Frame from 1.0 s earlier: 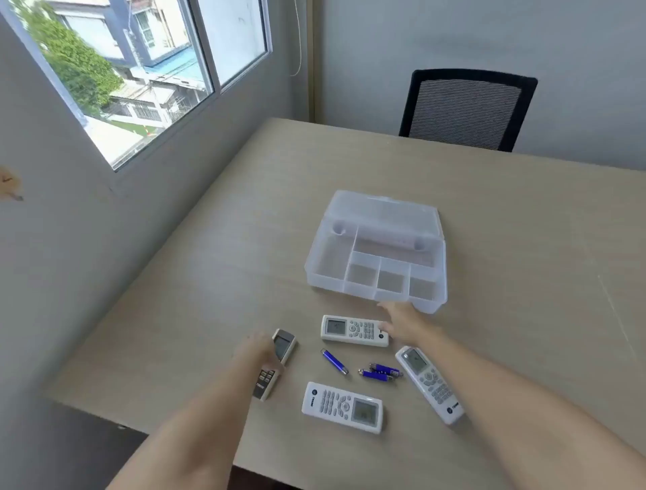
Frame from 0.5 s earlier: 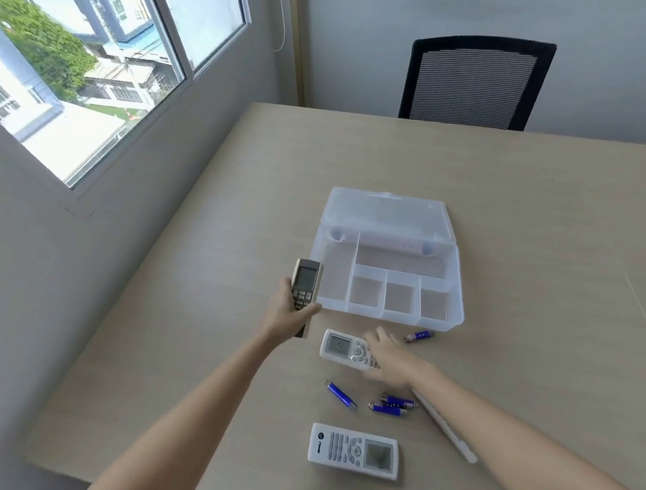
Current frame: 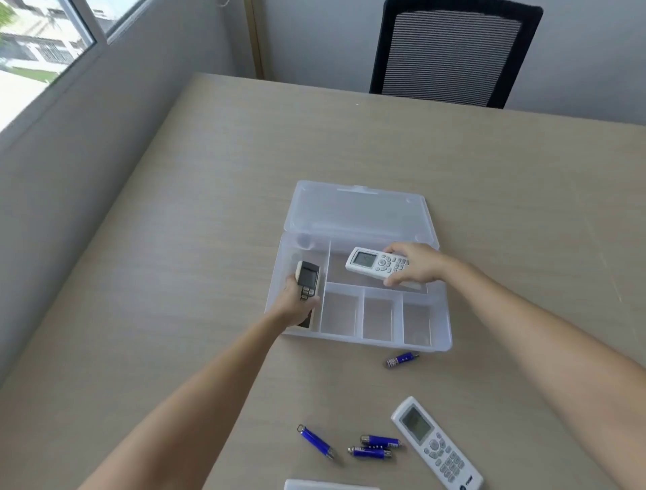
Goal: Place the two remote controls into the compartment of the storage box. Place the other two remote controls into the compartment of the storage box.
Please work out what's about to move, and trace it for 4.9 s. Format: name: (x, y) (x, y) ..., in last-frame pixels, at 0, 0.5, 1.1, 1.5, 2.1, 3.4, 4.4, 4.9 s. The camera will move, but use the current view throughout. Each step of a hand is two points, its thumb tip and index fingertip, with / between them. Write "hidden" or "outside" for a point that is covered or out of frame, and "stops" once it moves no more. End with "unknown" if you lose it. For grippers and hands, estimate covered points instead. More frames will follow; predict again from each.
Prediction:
white remote control: (381, 265) (356, 279) (363, 277) (363, 277) (363, 277) (363, 277) hidden hidden
white remote control: (437, 447) (437, 447) (437, 447) (430, 435) (401, 277) (387, 258) (362, 271) (369, 272)
wide white remote control: (331, 486) (331, 486) (331, 486) outside (313, 336) hidden hidden hidden
blue battery: (402, 360) (402, 360) (402, 360) (402, 360) (402, 360) (402, 360) (402, 360) (403, 373)
left hand: (317, 297)/(301, 283) (305, 298)/(291, 288) outside/(341, 461) outside/(332, 473) (324, 363)/(308, 349) (325, 320)/(277, 284) (328, 334)/(273, 289) (310, 453)/(317, 435)
right hand: (387, 285)/(383, 259) (363, 279)/(353, 264) (437, 447)/(438, 420) (441, 486)/(451, 447) (411, 307)/(403, 270) (419, 265)/(418, 258) (363, 264)/(360, 252) (419, 383)/(407, 368)

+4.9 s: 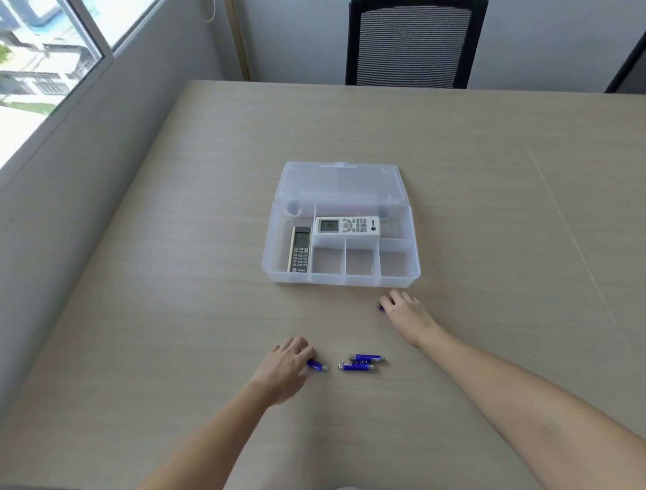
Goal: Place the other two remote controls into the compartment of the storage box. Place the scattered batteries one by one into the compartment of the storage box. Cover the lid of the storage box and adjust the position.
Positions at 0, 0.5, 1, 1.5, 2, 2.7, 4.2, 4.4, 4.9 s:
blue battery: (315, 365) (321, 289) (384, 246) (383, 256) (382, 265) (382, 265) (382, 265) (382, 265) hidden
blue battery: (383, 306) (411, 249) (404, 268) (404, 268) (404, 268) (404, 268) (404, 268) (404, 268) hidden
blue battery: (356, 367) (356, 367) (356, 367) (356, 367) (359, 372) (395, 257) (387, 263) (387, 263) hidden
blue battery: (366, 358) (366, 358) (366, 358) (366, 358) (371, 359) (419, 245) (393, 263) (393, 263) hidden
clear plastic storage box with lid: (341, 232) (341, 232) (341, 232) (341, 232) (341, 232) (341, 232) (348, 215) (347, 227) (342, 240)
left hand: (306, 369)/(311, 356) (317, 300)/(318, 295) (386, 246)/(386, 235) (384, 259)/(384, 256) (346, 367)/(345, 360) (390, 240)/(391, 245) (284, 242)/(267, 231) (244, 230)/(267, 235) (305, 252)/(278, 246)
right hand: (396, 311)/(386, 302) (414, 255)/(410, 242) (412, 254)/(409, 243) (416, 256)/(420, 254) (381, 365)/(374, 353) (427, 239)/(425, 244) (402, 186)/(411, 177) (447, 180)/(425, 180) (374, 262)/(409, 244)

